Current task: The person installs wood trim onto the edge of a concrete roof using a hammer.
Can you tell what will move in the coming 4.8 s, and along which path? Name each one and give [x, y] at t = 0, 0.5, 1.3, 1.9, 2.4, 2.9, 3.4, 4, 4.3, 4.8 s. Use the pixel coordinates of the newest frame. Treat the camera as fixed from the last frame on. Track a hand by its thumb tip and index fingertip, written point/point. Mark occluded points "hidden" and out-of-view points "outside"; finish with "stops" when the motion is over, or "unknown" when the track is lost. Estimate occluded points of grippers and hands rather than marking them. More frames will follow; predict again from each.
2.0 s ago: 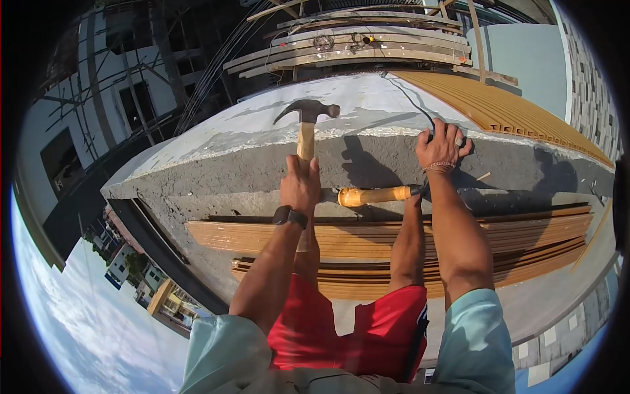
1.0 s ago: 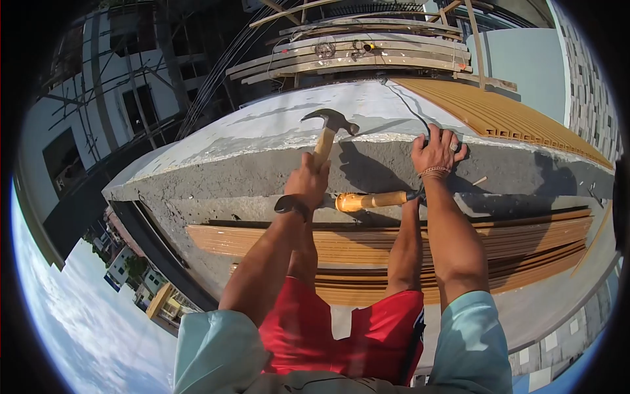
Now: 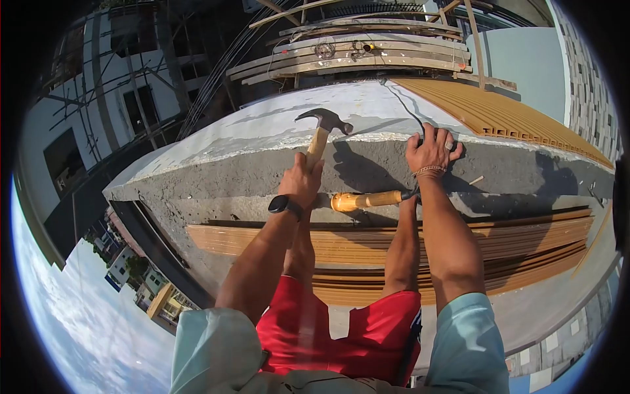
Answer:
claw hammer with wooden handle: [314, 153] [310, 157] [309, 150] [316, 152] [311, 148] [320, 150] [319, 151] [353, 166] [398, 179] [398, 172]
left hand: [314, 160]/[298, 163] [318, 165]/[300, 168] [316, 157]/[298, 159] [329, 165]/[312, 166] [328, 157]/[310, 161] [331, 160]/[314, 165] [329, 162]/[312, 166] [371, 177]/[371, 167] [404, 206]/[409, 193] [385, 188]/[390, 173]
right hand: [415, 137]/[424, 126] [415, 136]/[426, 125] [417, 132]/[426, 122] [415, 138]/[425, 129] [416, 138]/[426, 127] [417, 139]/[427, 129] [417, 135]/[426, 126] [380, 200]/[376, 171] [398, 215]/[388, 180] [400, 208]/[391, 181]

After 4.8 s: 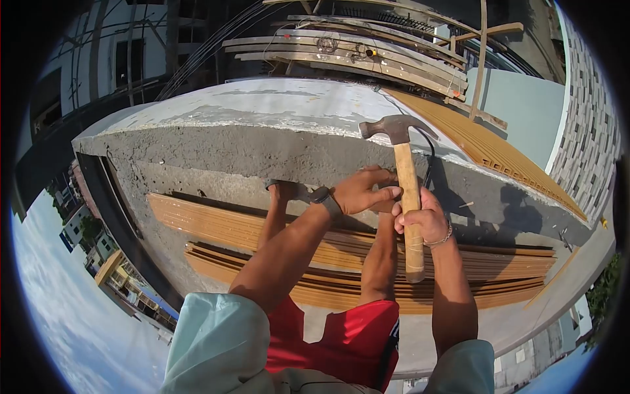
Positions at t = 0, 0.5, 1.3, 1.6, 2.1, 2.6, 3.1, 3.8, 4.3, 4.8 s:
claw hammer with wooden handle: [408, 182] [417, 170] [402, 171] [392, 175] [430, 167] [417, 194] [402, 155] [404, 160] [403, 166] [393, 164]
left hand: [393, 194]/[397, 181] [328, 128]/[326, 127] [331, 129]/[327, 127] stops
right hand: [404, 217]/[397, 189] [415, 161]/[407, 172] [387, 174]/[388, 184] [381, 178]/[386, 186] [415, 181]/[426, 168] [398, 206]/[404, 201] [391, 156]/[403, 159] [380, 164]/[393, 168] [384, 168]/[392, 176] [375, 163]/[384, 172]

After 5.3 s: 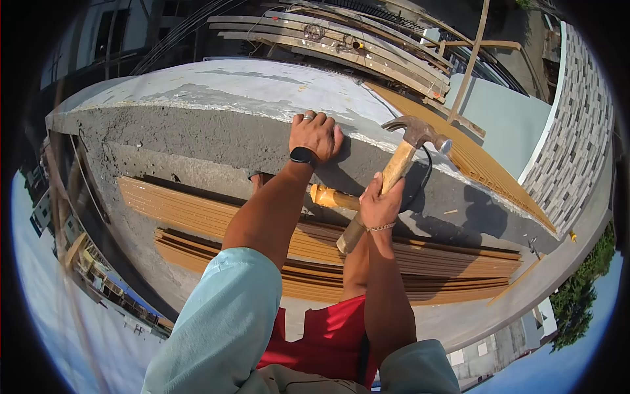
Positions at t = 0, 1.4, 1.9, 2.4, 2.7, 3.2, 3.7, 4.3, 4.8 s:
claw hammer with wooden handle: [393, 172] [385, 164] [382, 164] [383, 168] [377, 170] [375, 167] [366, 166] [357, 158] [352, 156]
left hand: [335, 128]/[329, 127] [331, 124]/[331, 108] [282, 104]/[280, 102] [283, 106]/[281, 105] [283, 111]/[281, 109] [285, 110]/[282, 108] stops
right hand: [370, 174]/[380, 180] [367, 165]/[375, 171] [364, 162]/[369, 174] [359, 170]/[367, 178] [359, 169]/[366, 178] [356, 170]/[364, 177] [355, 166]/[361, 174] [342, 160]/[351, 170] [337, 159]/[345, 168]

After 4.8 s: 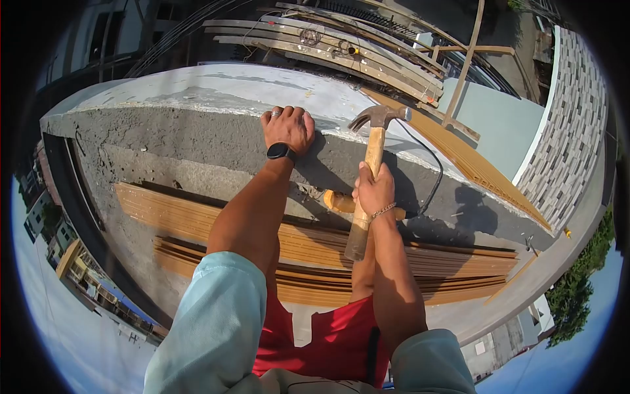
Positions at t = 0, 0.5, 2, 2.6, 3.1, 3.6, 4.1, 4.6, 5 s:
claw hammer with wooden handle: [372, 164] [366, 161] [430, 189] [478, 201] [468, 200] [470, 207] [467, 202] stops
left hand: [308, 117]/[303, 114] [305, 116]/[301, 114] [306, 117]/[299, 115] [356, 118]/[347, 103] [387, 141]/[380, 135] stops
right hand: [358, 166]/[365, 174] [357, 164]/[366, 173] [420, 187]/[424, 194] [471, 195]/[468, 201] [457, 197]/[456, 205] [463, 206]/[462, 213] [459, 201]/[460, 207] [452, 202]/[452, 208] [455, 198]/[454, 204]

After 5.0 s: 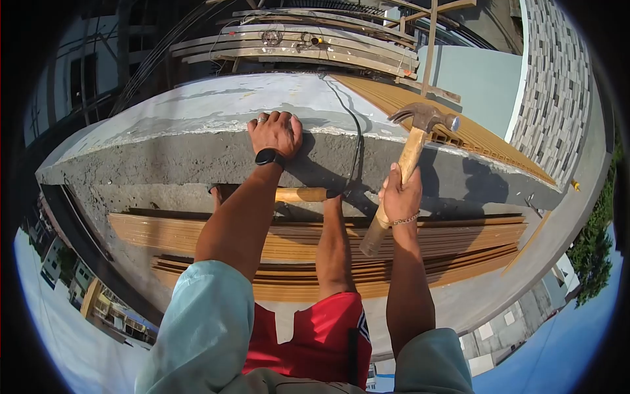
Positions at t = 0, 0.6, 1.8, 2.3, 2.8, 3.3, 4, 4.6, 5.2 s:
claw hammer with wooden handle: [407, 163] [392, 162] [391, 159] [383, 160] [377, 160] [389, 163] [420, 169] [438, 174] [417, 173]
orange corded angle grinder: [290, 195] [290, 195] [288, 194] [257, 191] stops
left hand: [292, 117]/[286, 118] [292, 121]/[287, 120] [330, 145]/[323, 118] [301, 144]/[306, 126] [294, 148]/[292, 123] stops
right hand: [390, 163]/[393, 171] [378, 163]/[388, 169] [376, 162]/[379, 169] [364, 159]/[367, 170] [358, 162]/[363, 170] [373, 163]/[375, 172] [411, 165]/[413, 174] [421, 172]/[421, 179] [406, 173]/[411, 178]

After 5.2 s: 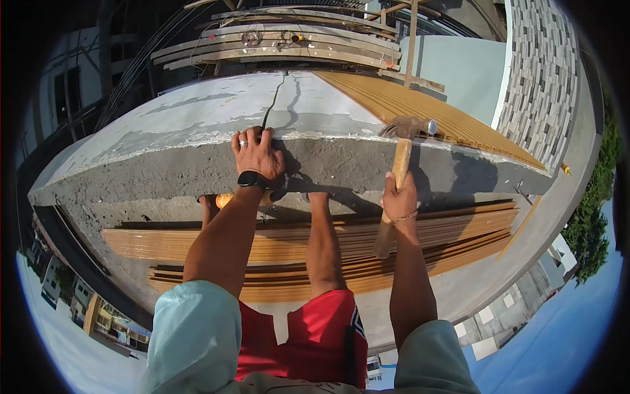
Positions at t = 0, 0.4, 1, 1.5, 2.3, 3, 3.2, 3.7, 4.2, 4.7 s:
claw hammer with wooden handle: [400, 170] [413, 169] [397, 169] [393, 169] [387, 154] [403, 130] [403, 104] [378, 106] [386, 112] [372, 106]
right hand: [388, 171]/[394, 175] [396, 170]/[399, 178] [390, 165]/[394, 173] [387, 169]/[393, 178] [378, 148]/[386, 159] [392, 127]/[395, 138] [389, 90]/[393, 103] [366, 102]/[370, 111] [376, 104]/[382, 112] [363, 110]/[372, 117]

